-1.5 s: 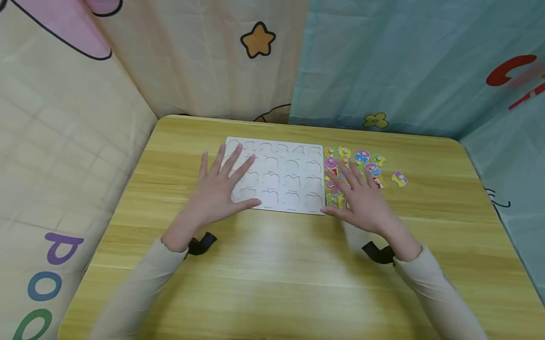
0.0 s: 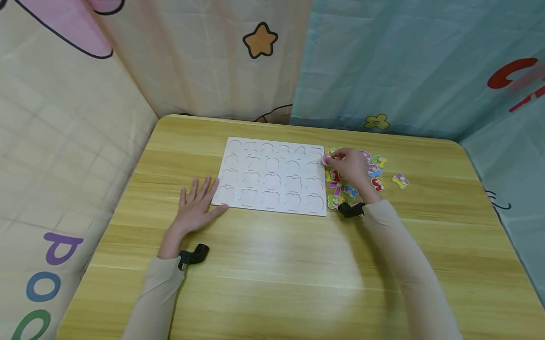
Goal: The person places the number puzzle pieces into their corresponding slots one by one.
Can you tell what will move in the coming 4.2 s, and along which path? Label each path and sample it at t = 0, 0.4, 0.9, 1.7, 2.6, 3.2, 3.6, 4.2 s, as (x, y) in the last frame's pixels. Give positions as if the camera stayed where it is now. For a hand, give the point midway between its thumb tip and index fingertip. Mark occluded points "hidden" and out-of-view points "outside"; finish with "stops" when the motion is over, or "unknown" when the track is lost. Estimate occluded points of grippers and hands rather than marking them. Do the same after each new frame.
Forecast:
pink number 0 puzzle piece: (328, 161) (271, 153) (234, 146) stops
orange number 1 puzzle piece: hidden (364, 191) (364, 191) (364, 191) (364, 191) (364, 191) (363, 190) (314, 164)
right hand: (326, 159) (270, 151) (232, 144) (235, 147) (348, 163) (368, 189) (367, 189) (314, 165)

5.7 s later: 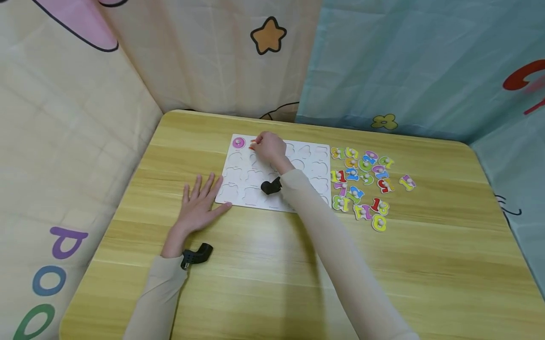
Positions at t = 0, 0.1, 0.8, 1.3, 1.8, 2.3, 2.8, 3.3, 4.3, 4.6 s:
blue number 2 puzzle piece: (352, 174) (352, 174) (352, 174) (352, 174) (351, 174) (349, 171) (302, 157) (273, 146) stops
right hand: (251, 144) (251, 144) (283, 154) (349, 165) (353, 174) (350, 172) (303, 158) (274, 148) (271, 147) (287, 149)

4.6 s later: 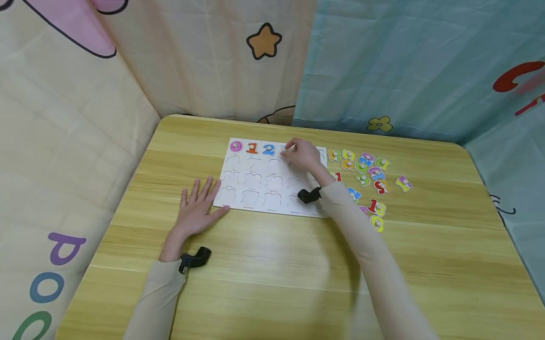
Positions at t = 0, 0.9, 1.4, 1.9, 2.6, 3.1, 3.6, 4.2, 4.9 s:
green number 3 puzzle piece: (364, 180) (364, 180) (363, 179) (318, 160) (285, 151) stops
right hand: (283, 151) (365, 178) (364, 179) (319, 161) (285, 150) (284, 151) (284, 152) (296, 155) (348, 160)

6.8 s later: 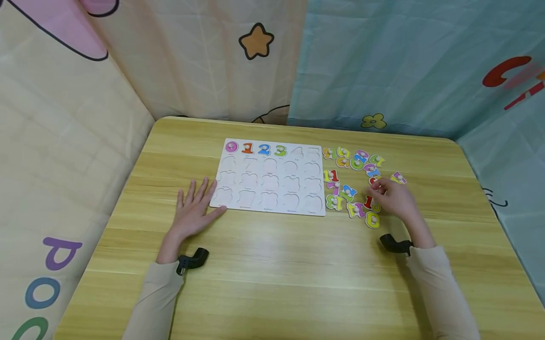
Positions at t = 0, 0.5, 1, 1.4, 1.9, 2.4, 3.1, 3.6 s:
right hand: (370, 192) (367, 199) (371, 204) (382, 204) (382, 208) stops

